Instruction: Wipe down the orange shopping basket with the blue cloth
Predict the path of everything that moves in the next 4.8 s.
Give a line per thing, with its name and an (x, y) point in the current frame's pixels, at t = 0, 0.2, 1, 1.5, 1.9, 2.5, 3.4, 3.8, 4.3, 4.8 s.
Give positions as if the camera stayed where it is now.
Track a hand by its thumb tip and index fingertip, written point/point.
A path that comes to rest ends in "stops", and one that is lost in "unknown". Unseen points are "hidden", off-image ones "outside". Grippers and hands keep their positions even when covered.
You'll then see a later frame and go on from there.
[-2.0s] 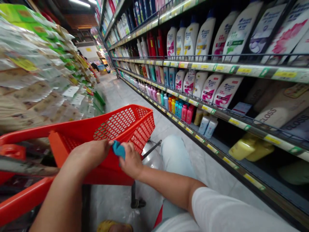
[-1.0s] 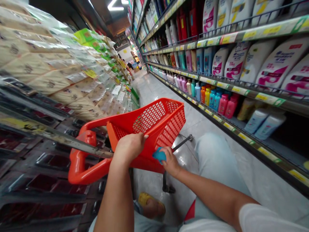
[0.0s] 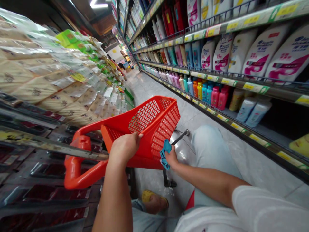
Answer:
orange shopping basket cart: (139, 131) (138, 130) (135, 129) (136, 130) (137, 131) (136, 134) (134, 143) (133, 146) stops
blue cloth: (166, 153) (167, 145) (176, 108) (177, 119) (173, 120) (166, 121) (156, 131) (147, 140) (176, 124) (177, 127)
left hand: (139, 135)/(136, 140) (140, 135)/(136, 140) (137, 135)/(134, 140) (137, 135)/(134, 141) (136, 136)/(133, 141) (137, 138)/(133, 144) (130, 153)/(126, 159) (129, 155)/(125, 159) (123, 163)/(119, 166) (121, 161)/(120, 160)

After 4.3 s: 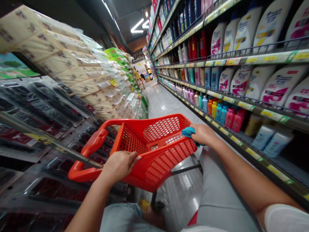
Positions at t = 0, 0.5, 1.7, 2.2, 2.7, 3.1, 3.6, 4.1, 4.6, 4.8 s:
orange shopping basket cart: (150, 147) (150, 145) (146, 140) (146, 140) (147, 143) (148, 147) (154, 149) (151, 137) (154, 134) (153, 135)
blue cloth: (189, 133) (191, 137) (190, 150) (191, 158) (192, 158) (189, 137) (185, 154) (165, 151) (178, 147) (181, 155)
left hand: (140, 157)/(134, 160) (138, 155)/(135, 155) (175, 156)/(177, 157) (169, 167)/(168, 174) (165, 173)/(162, 181) (160, 182)/(154, 192) (153, 178)/(145, 190) (168, 168)/(168, 169) (173, 162)/(168, 168) (177, 161)/(169, 170)
right hand: (190, 134)/(190, 133) (192, 138)/(194, 139) (187, 146)/(187, 144) (186, 152)/(187, 153) (189, 150)/(190, 149) (190, 140)/(187, 133) (189, 155)/(186, 152) (170, 154)/(169, 150) (177, 148)/(177, 143) (179, 153)/(178, 150)

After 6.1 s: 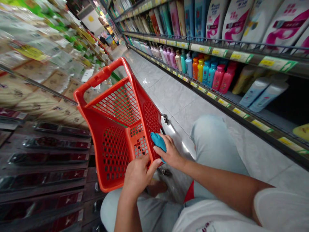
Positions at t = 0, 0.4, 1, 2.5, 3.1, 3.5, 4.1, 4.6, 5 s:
orange shopping basket cart: (126, 129) (126, 128) (128, 118) (130, 114) (131, 111) (132, 112) stops
blue cloth: (158, 142) (159, 141) (146, 136) (151, 122) (155, 131) (159, 142) (155, 127) (151, 132) (145, 132)
left hand: (159, 157)/(151, 168) (152, 155)/(150, 163) (145, 138)/(143, 129) (133, 145)/(133, 135) (135, 129)/(132, 134) (137, 125)/(136, 127) (133, 130)/(134, 126) (130, 137)/(131, 133) (132, 133)/(129, 140)
right hand: (156, 147)/(158, 134) (154, 141)/(154, 134) (148, 136)/(144, 131) (153, 126)/(153, 121) (158, 132)/(156, 130) (158, 136)/(156, 135) (154, 123)/(155, 123) (148, 125)/(150, 121) (144, 130)/(146, 124)

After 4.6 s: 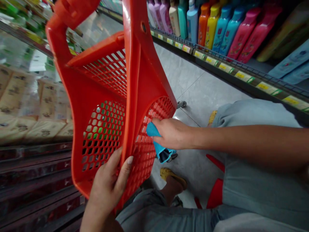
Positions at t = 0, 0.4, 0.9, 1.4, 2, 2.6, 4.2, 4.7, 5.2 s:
orange shopping basket cart: (123, 116) (125, 115) (123, 110) (113, 119) (107, 122) (110, 121) (107, 119) stops
blue cloth: (158, 140) (152, 145) (146, 121) (151, 99) (143, 93) (156, 71) (162, 116) (162, 118) (161, 120)
left hand: (130, 161)/(130, 150) (131, 156)/(129, 166) (125, 145)/(127, 153) (123, 143)/(128, 151) (122, 146)/(127, 154) (121, 148)/(127, 156) (116, 146)/(121, 153) stops
right hand: (154, 132)/(153, 123) (149, 144)/(149, 131) (148, 121)/(150, 111) (151, 106)/(152, 96) (144, 94)/(137, 75) (154, 70)/(153, 58) (159, 115)/(159, 109) unknown

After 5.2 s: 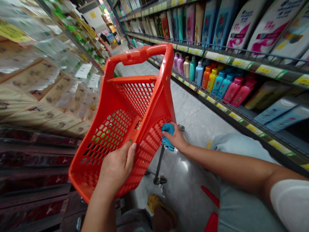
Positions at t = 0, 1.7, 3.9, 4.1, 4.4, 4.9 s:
orange shopping basket cart: (131, 124) (140, 123) hidden hidden hidden hidden
blue cloth: (168, 135) (186, 112) hidden (219, 109) hidden hidden
left hand: (134, 147)/(133, 156) (130, 155)/(123, 153) unknown
right hand: (163, 133)/(168, 123) (179, 103)/(179, 101) unknown

